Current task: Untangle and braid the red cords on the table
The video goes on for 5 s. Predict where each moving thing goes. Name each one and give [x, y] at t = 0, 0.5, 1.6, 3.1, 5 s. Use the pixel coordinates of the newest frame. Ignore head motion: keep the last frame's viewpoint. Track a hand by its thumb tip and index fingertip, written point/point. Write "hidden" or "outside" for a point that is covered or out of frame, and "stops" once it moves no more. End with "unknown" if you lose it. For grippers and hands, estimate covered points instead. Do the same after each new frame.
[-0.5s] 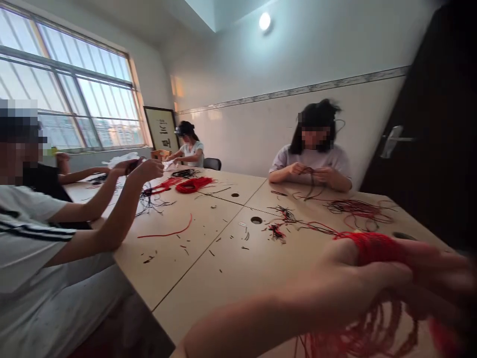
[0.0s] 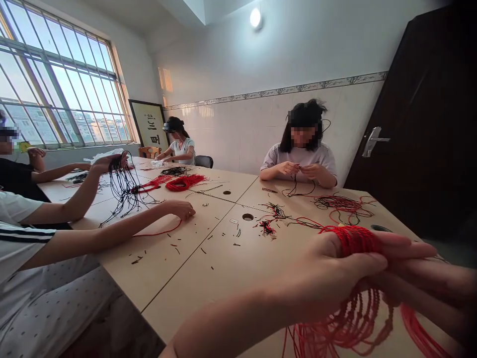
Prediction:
bunch of knotted red cords: [347, 283] [350, 290] [367, 278] [364, 300] [374, 301]
left hand: [391, 263]/[429, 244] [397, 260]/[422, 244] [399, 248]/[384, 225] [378, 231]/[412, 224] [361, 228]/[410, 232]

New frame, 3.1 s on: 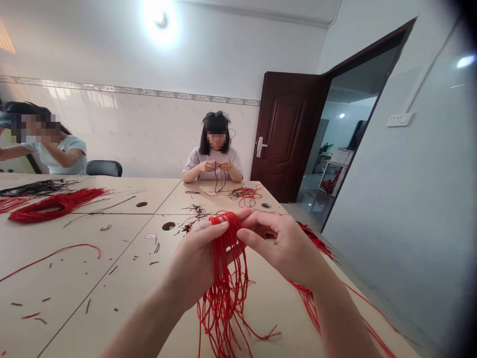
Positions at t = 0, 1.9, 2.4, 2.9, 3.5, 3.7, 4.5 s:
left hand: [231, 219]/[247, 209] [227, 219]/[250, 214] [225, 224]/[249, 218] [226, 224]/[247, 215] [217, 212]/[249, 210] [218, 213]/[248, 212] [220, 215]/[252, 208]

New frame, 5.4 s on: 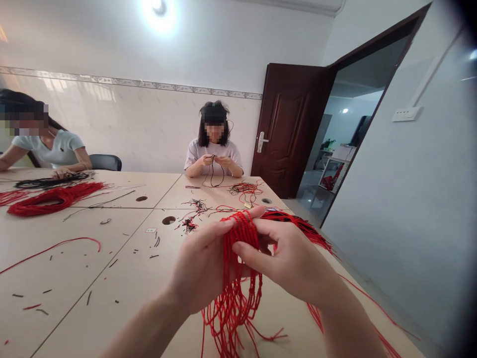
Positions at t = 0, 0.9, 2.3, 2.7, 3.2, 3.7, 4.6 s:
bunch of knotted red cords: [237, 273] [234, 282] [232, 277] [231, 276] [228, 274] [225, 273] [216, 261]
left hand: [237, 222]/[261, 206] [237, 220]/[263, 211] [243, 222]/[260, 207] [242, 223]/[257, 212] [239, 216]/[256, 210] [219, 201]/[254, 196] [211, 212]/[232, 200]
right hand: [235, 244]/[237, 252] [233, 247]/[237, 263] [243, 232]/[249, 257] [246, 224]/[253, 257] [248, 222]/[261, 257] [257, 232]/[266, 258] [234, 276]/[258, 289]

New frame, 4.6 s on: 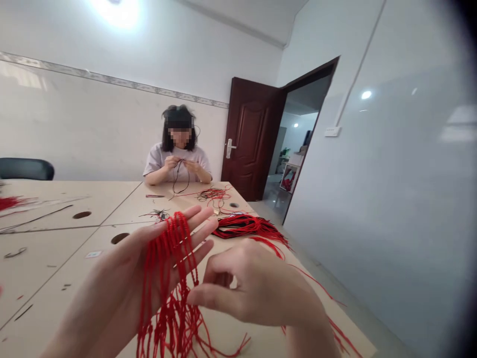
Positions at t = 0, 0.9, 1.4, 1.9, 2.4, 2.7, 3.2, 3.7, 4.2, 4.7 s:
bunch of knotted red cords: [170, 283] [172, 287] [173, 302] [175, 301] [175, 298] [175, 298] [177, 295] [177, 298] [175, 300] [174, 304]
left hand: [166, 227]/[192, 210] [186, 234]/[195, 214] [179, 224]/[208, 213] [180, 226]/[209, 214] [177, 228]/[205, 214] [179, 227]/[206, 214] [181, 228]/[203, 212] [181, 229]/[204, 212] stops
right hand: [187, 299]/[217, 305] [178, 314]/[204, 319] [191, 320]/[201, 327] [188, 309]/[203, 321] [217, 261]/[215, 263] [240, 233]/[240, 253] [210, 275]/[221, 297] [207, 279]/[229, 302] [206, 281]/[231, 304] [204, 278]/[228, 299]

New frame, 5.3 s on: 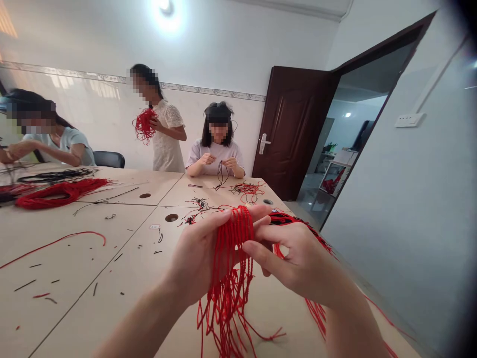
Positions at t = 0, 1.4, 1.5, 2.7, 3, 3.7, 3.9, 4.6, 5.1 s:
left hand: [234, 211]/[259, 203] [237, 213]/[266, 208] [237, 213]/[266, 209] [240, 216]/[271, 214] [238, 216]/[270, 213] [236, 213]/[268, 212] [236, 215]/[268, 214] [236, 214]/[268, 210] [238, 215]/[268, 206]
right hand: [244, 244]/[263, 267] [237, 258]/[255, 276] [237, 258]/[254, 277] [235, 262]/[252, 278] [237, 263]/[251, 280] [234, 261]/[256, 278] [233, 260]/[254, 277] [231, 256]/[250, 274] [230, 258]/[249, 278]

